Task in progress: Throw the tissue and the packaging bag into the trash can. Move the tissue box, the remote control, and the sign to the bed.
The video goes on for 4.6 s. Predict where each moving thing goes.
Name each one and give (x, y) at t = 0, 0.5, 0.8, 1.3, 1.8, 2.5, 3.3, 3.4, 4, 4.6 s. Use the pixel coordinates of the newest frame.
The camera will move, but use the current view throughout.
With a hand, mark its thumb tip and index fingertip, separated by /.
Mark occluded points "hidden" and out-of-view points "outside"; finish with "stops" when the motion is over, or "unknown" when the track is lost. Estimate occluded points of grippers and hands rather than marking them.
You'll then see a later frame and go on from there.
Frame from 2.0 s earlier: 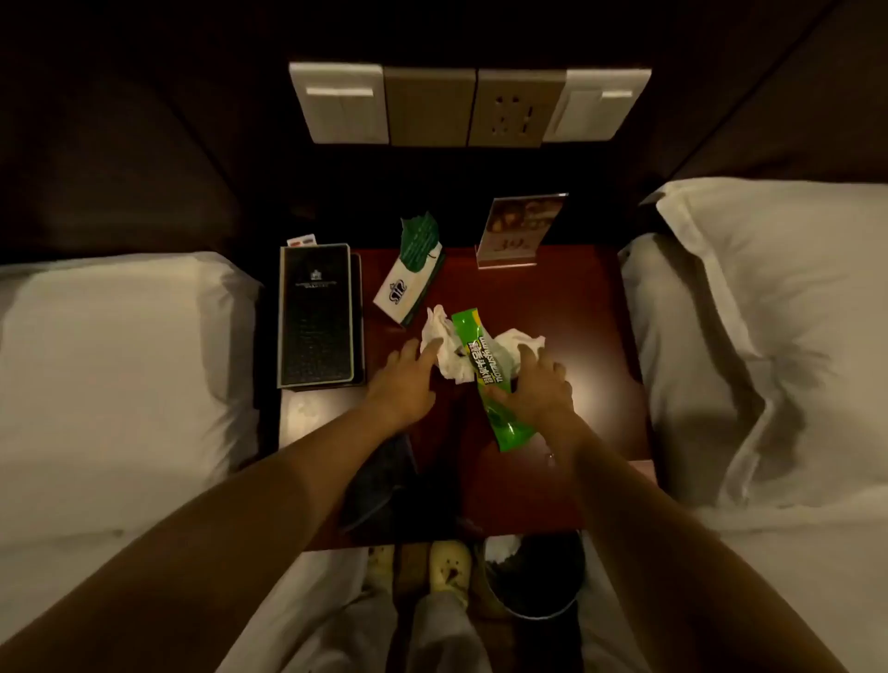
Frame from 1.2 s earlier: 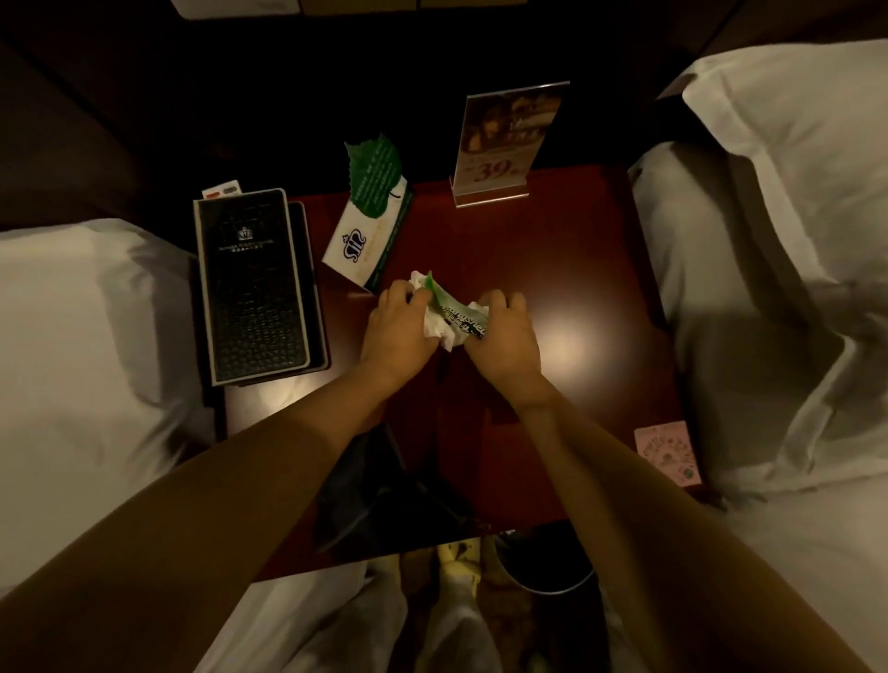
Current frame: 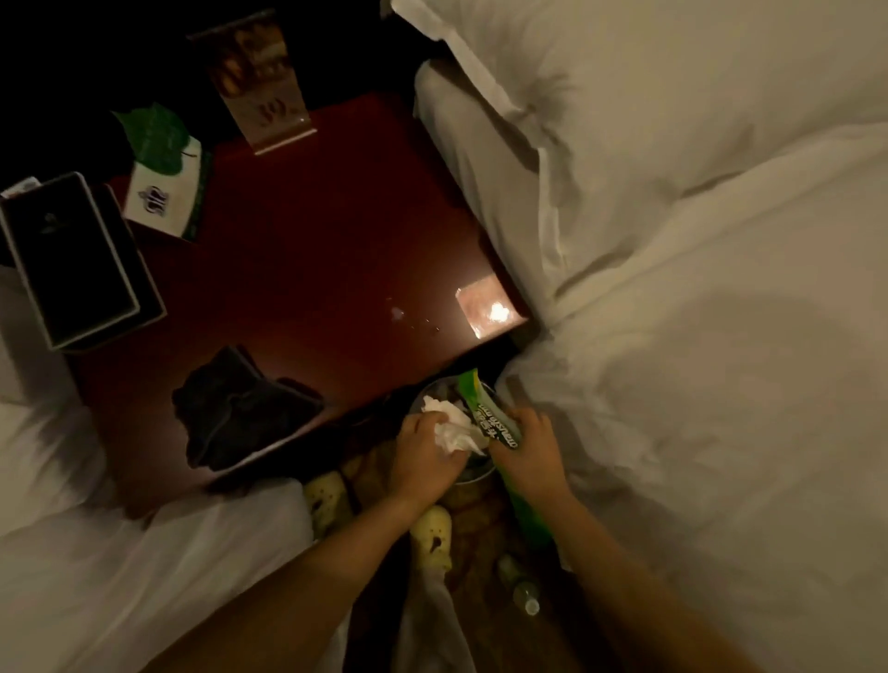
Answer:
crumpled white tissue and green wrapper: (473, 420) (477, 427) (459, 417) (457, 431) (457, 431) (457, 431) hidden hidden hidden hidden
white card stand with green leaf: (166, 176) (166, 176) (166, 176) (166, 176) (166, 176) (166, 176) (166, 176) (176, 182) (195, 191) (105, 210)
left hand: (461, 451)/(446, 416) (473, 449)/(457, 420) (454, 439)/(440, 412) (448, 434)/(430, 397) (447, 430)/(425, 389) (238, 291)/(197, 229) (156, 230)/(98, 198) (162, 222)/(100, 201) (162, 214)/(99, 211) (22, 214)/outside
right hand: (488, 440)/(502, 414) (481, 444)/(505, 433) (455, 436)/(482, 415) (454, 428)/(478, 400) (475, 410)/(499, 374) (309, 238)/(340, 164) (163, 192)/(199, 142) (155, 181)/(190, 136) (138, 163)/(171, 128) (71, 171)/(90, 134)

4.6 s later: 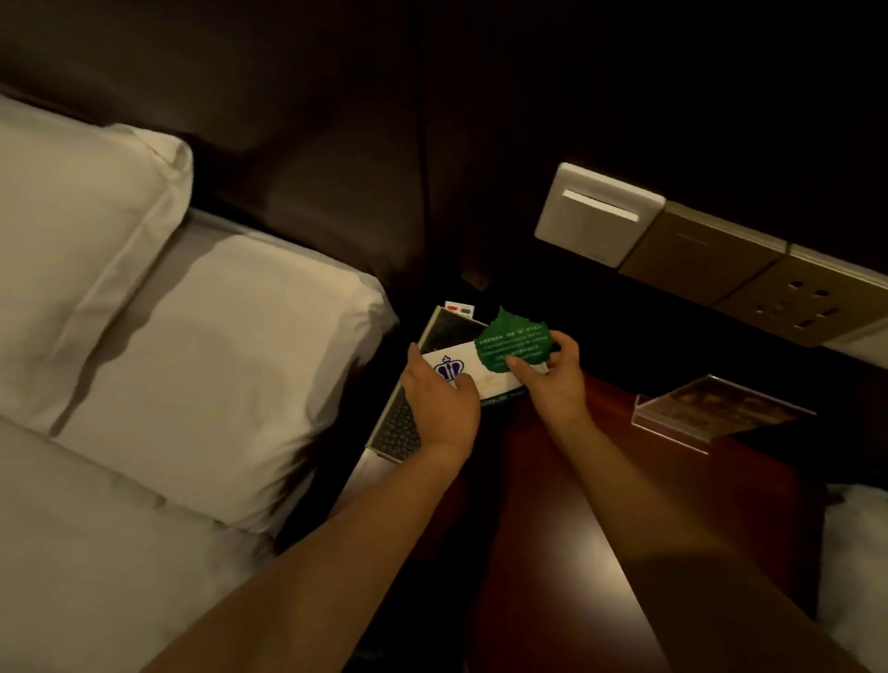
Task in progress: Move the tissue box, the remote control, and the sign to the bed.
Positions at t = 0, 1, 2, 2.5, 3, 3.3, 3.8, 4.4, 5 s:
white card stand with green leaf: (487, 361) (273, 313) (227, 313) stops
black leather remote control holder: (413, 395) (413, 395) (413, 395) (447, 393) (426, 397) (368, 390) (201, 407) outside outside
left hand: (457, 374)/(410, 340) (222, 317)/(203, 299) (353, 341)/(354, 302) (425, 368)/(418, 360) (402, 373)/(395, 366) (341, 370)/(337, 364) (169, 396)/(166, 391) outside outside
right hand: (510, 359)/(544, 336) (290, 312)/(304, 292) (412, 311)/(446, 294) (471, 369)/(498, 372) (448, 366)/(469, 375) (393, 354)/(413, 355) (230, 358)/(254, 355) (26, 432)/(68, 424) outside/(35, 463)

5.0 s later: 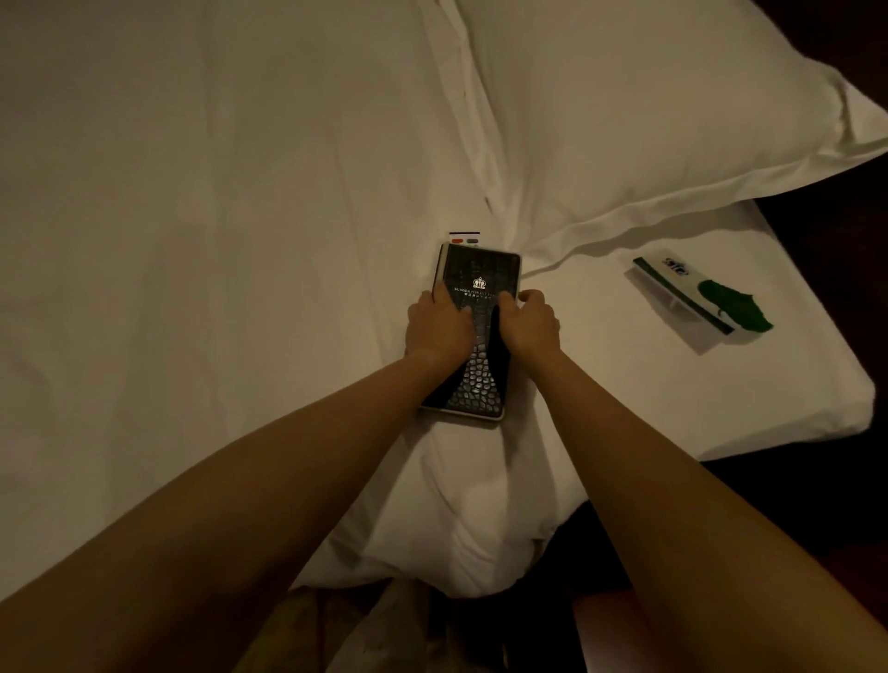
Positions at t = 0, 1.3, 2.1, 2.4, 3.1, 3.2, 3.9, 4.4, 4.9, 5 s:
acrylic sign printed with 39: outside outside outside outside outside outside outside (699, 373) (595, 345) (596, 347)
left hand: (467, 305)/(447, 286) outside outside outside outside outside outside (677, 417)/(676, 376) (591, 370)/(570, 342) (587, 371)/(570, 350)
right hand: (505, 291)/(519, 299) outside outside outside outside outside outside (756, 438)/(758, 400) (633, 381)/(630, 368) (632, 382)/(625, 375)

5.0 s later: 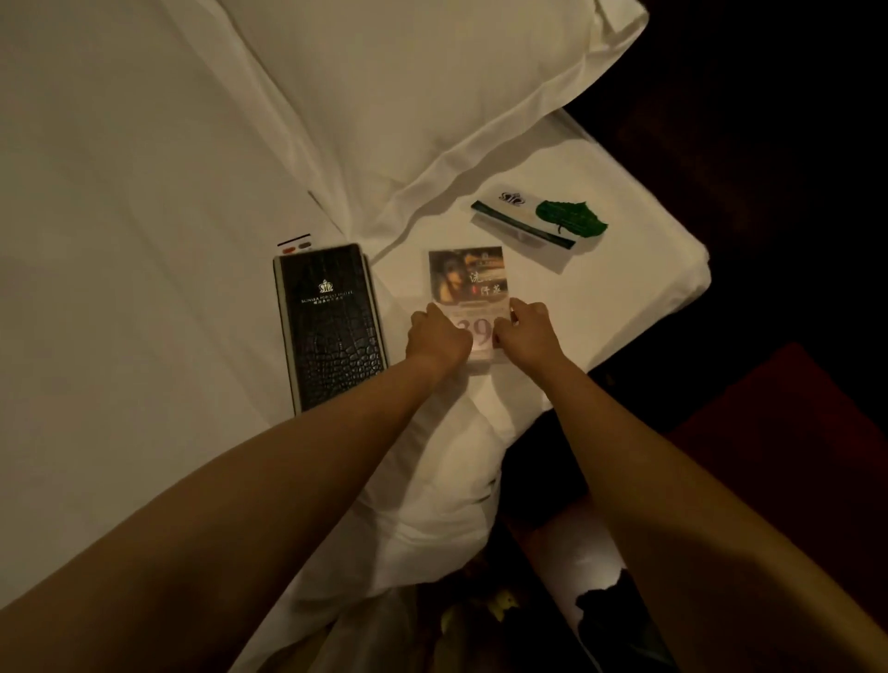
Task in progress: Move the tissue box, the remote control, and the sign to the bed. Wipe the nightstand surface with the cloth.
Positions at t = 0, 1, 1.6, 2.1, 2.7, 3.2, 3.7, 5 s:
acrylic sign printed with 39: (470, 301) (459, 315) stops
dark cleaning cloth: (617, 624) (617, 624) (617, 624) (624, 613) outside outside outside outside
left hand: (461, 331)/(443, 315) (632, 361)/(635, 319) (817, 573)/(842, 534) (816, 596)/(845, 559) (811, 593)/(845, 562) (812, 595)/(844, 560) (808, 591)/(839, 558) (804, 588)/(840, 558)
right hand: (503, 326)/(499, 320) (670, 369)/(699, 357) (864, 623)/outside (672, 656)/(701, 625) outside outside outside outside

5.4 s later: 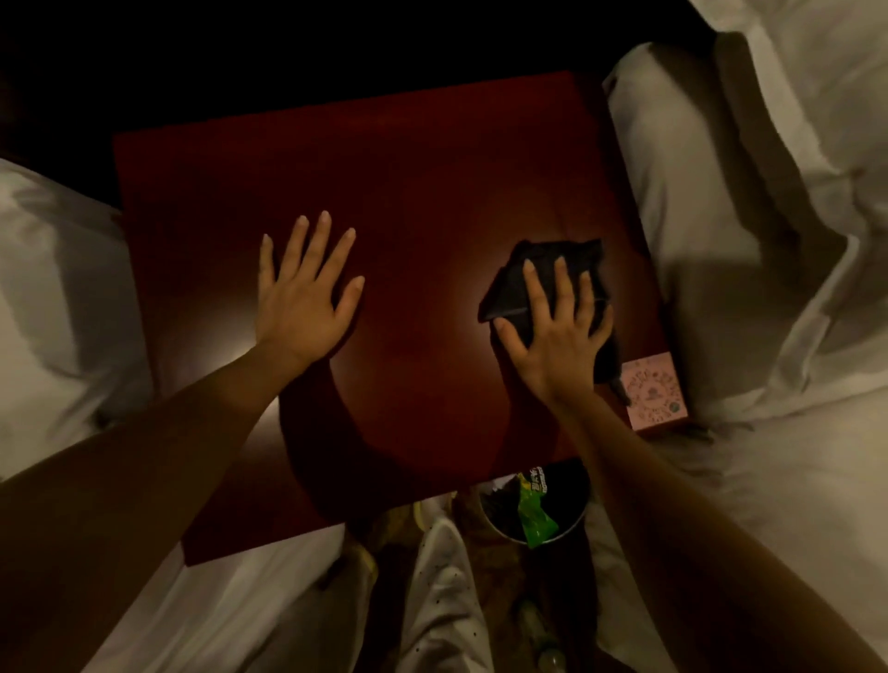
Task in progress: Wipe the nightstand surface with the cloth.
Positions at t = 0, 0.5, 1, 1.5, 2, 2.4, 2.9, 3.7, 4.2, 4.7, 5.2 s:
dark cleaning cloth: (552, 308) (482, 400) (443, 287) (401, 170) (425, 161) (547, 244) (500, 375) (531, 154) (418, 145) (330, 204) (378, 391)
left hand: (358, 279)/(346, 229) (352, 284)/(338, 234) (293, 258)/(275, 207) (289, 256)/(271, 205) (289, 258)/(272, 205) (290, 257)/(273, 204) (292, 258)/(273, 206) (289, 259)/(269, 205) (288, 256)/(267, 204) (269, 306)/(238, 256) (251, 369)/(221, 321)
right hand: (498, 320)/(531, 267) (420, 417)/(456, 360) (378, 307)/(405, 248) (341, 189)/(360, 130) (371, 178)/(390, 122) (496, 244)/(531, 194) (443, 372)/(489, 332) (478, 154)/(512, 105) (360, 149)/(382, 94) (274, 233)/(276, 173) (321, 434)/(326, 367)

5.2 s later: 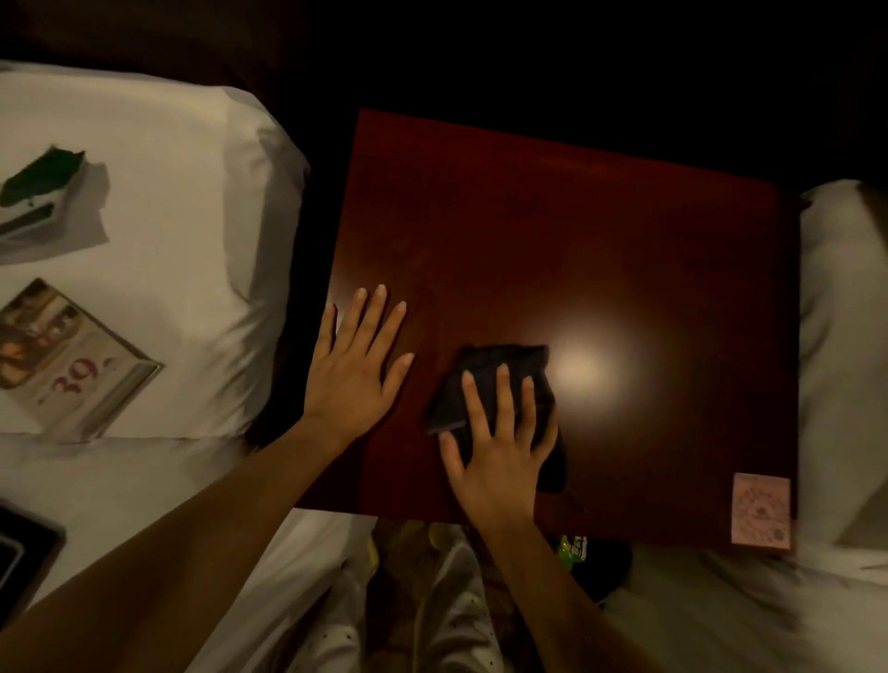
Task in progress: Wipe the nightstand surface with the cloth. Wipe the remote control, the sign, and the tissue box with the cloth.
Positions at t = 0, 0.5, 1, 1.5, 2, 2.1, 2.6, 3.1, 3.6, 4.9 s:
black leather remote control holder: (21, 558) (21, 558) (21, 558) (21, 558) (21, 558) (21, 558) (21, 558) (21, 558) outside outside
dark cleaning cloth: (498, 411) (494, 429) (481, 270) (438, 170) (393, 176) (392, 204) (385, 446) (133, 626) outside outside
left hand: (406, 352)/(394, 300) (403, 367)/(391, 313) (403, 368)/(392, 317) (396, 390)/(383, 341) (395, 395)/(381, 347) (396, 394)/(380, 346) (323, 462)/(328, 392) (108, 651)/(105, 576) outside outside
right hand: (443, 433)/(471, 375) (437, 445)/(469, 391) (428, 283)/(451, 232) (393, 192)/(404, 134) (349, 210)/(350, 150) (349, 237)/(345, 176) (348, 507)/(340, 447) (118, 655)/(108, 616) outside outside

